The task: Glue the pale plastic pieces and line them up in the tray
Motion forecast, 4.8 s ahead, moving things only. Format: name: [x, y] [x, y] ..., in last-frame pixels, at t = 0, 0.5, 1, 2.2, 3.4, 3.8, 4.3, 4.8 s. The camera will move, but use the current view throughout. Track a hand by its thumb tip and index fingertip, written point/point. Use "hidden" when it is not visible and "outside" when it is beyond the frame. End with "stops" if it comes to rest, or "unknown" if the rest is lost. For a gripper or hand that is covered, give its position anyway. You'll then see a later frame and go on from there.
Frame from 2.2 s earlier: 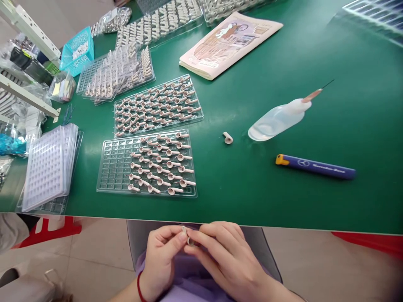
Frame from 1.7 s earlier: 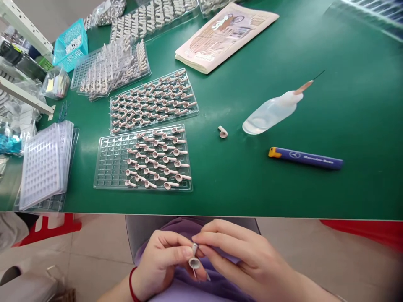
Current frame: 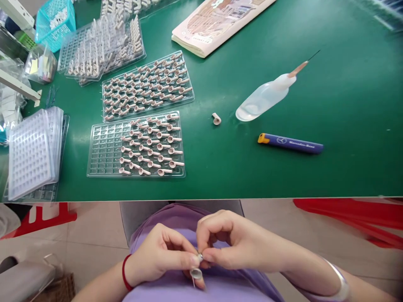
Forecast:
pale plastic earbud shell: [197, 269] [197, 268] [200, 265] [204, 264] [190, 245] [190, 236] stops
left hand: [205, 263]/[201, 271] [207, 263]/[207, 272] [205, 262]/[207, 277] [212, 271]/[203, 274] [191, 248]/[198, 248] [190, 238]/[196, 241] [188, 237]/[195, 238] [192, 238]/[197, 238]
right hand: [203, 261]/[208, 263] [204, 261]/[205, 250] [202, 262]/[206, 258] [218, 263]/[221, 266] [221, 253]/[222, 261] [204, 234]/[198, 242] stops

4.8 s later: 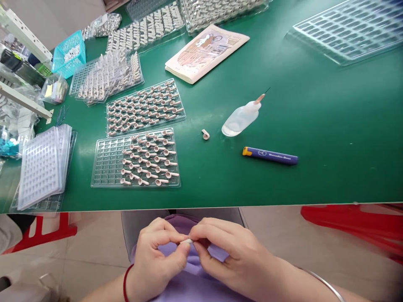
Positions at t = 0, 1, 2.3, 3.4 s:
pale plastic earbud shell: [188, 242] [203, 133] hidden hidden
left hand: [189, 244]/[194, 245] [321, 54]/[271, 110] [212, 20]/[201, 54] [172, 89]/[171, 105]
right hand: [201, 238]/[196, 248] [322, 64]/[278, 61] [230, 23]/[222, 55] [183, 92]/[181, 90]

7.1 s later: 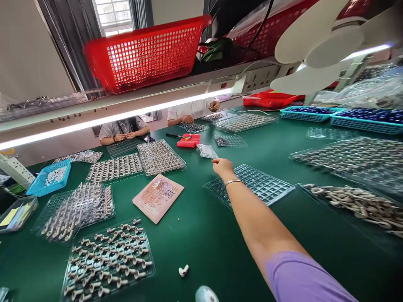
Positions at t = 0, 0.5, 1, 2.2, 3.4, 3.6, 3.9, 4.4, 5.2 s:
clear zip bag with white label: [207, 152] [208, 153] [199, 168] [178, 224] [189, 224] [191, 226] [193, 228] [192, 223] [196, 188]
right hand: [205, 161]/[207, 158] [206, 160]/[208, 156] [202, 187]/[201, 181] [201, 225]/[195, 220] [200, 237]/[194, 233] [202, 245]/[195, 240] [200, 253]/[196, 248] [199, 242]/[196, 236] [198, 195]/[198, 189]

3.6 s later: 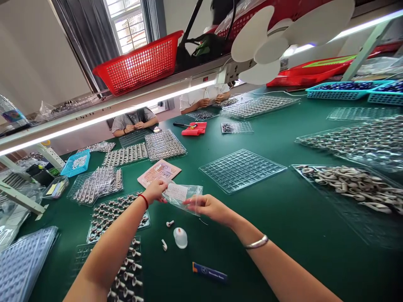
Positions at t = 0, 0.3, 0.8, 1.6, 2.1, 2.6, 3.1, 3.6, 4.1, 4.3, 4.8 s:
clear zip bag with white label: [181, 195] [182, 197] [183, 194] [191, 168] [199, 183] stops
small circuit strip with thin wire: [203, 221] [203, 221] [203, 221] [203, 221] [203, 221] [203, 220] [206, 224] [156, 294] [155, 292] [154, 289] [155, 288]
left hand: [171, 185]/[170, 187] [172, 185]/[171, 187] [173, 181]/[172, 183] [196, 192]/[195, 177] [197, 191]/[197, 196] [177, 197]/[174, 202] [145, 267]/[150, 271] [145, 288]/[150, 295] [142, 283]/[147, 287] [143, 281]/[146, 286] [143, 277]/[149, 287]
right hand: [186, 206]/[184, 205] [185, 212]/[183, 210] [186, 206]/[185, 203] [192, 174]/[193, 169] [195, 193]/[195, 189] [193, 206]/[193, 201] [200, 229]/[202, 231] [157, 292]/[154, 290] [151, 289]/[153, 298] [150, 285]/[152, 294] [154, 284]/[152, 290]

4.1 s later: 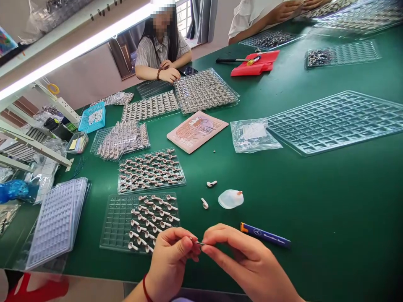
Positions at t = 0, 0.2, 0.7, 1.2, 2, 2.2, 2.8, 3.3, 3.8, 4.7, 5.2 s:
small circuit strip with thin wire: [200, 243] [198, 241] [200, 240] [199, 239] [199, 250] [199, 249] [196, 248] [196, 249] [197, 256] [199, 267] [196, 259]
left hand: [192, 239]/[192, 240] [193, 238]/[192, 239] [192, 234]/[195, 240] [194, 239]/[195, 241] [194, 249]/[199, 251] [191, 248]/[195, 252] [190, 251]/[192, 252] [190, 251]/[192, 252] [197, 260]/[199, 261] [203, 269]/[204, 277] [201, 267]/[200, 265]
right hand: [203, 245]/[205, 252] [201, 242]/[202, 249] [207, 242]/[204, 246] [207, 242]/[205, 247] [210, 249]/[209, 257] [208, 248]/[208, 257] [205, 245]/[206, 257] [202, 246]/[204, 256] [206, 254]/[205, 263] [205, 260]/[207, 273] [204, 252]/[202, 262]

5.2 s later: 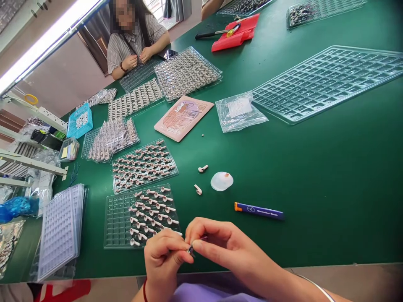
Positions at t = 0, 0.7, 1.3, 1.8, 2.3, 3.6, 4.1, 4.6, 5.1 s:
pale plastic earbud shell: [203, 169] [203, 169] [203, 169] [202, 167] [198, 212] [205, 232] [208, 236] [214, 244] [216, 249]
small circuit strip with thin wire: [191, 250] [194, 247] [204, 226] [229, 213] [222, 219] [216, 229] [217, 233] [221, 241] [222, 248]
left hand: [193, 259]/[194, 256] [189, 247]/[195, 254] [203, 239]/[212, 244] [201, 173]/[201, 170] [197, 210]/[196, 209] [205, 233]/[207, 231] [201, 227]/[209, 235] [220, 250]/[214, 241] [224, 256]/[217, 250]
right hand: [192, 244]/[195, 253] [193, 240]/[202, 249] [218, 240]/[204, 236] [244, 221]/[241, 220] [236, 221]/[234, 218] [222, 230]/[225, 238] [220, 231]/[222, 240] [225, 239]/[219, 244] [228, 246]/[223, 254]

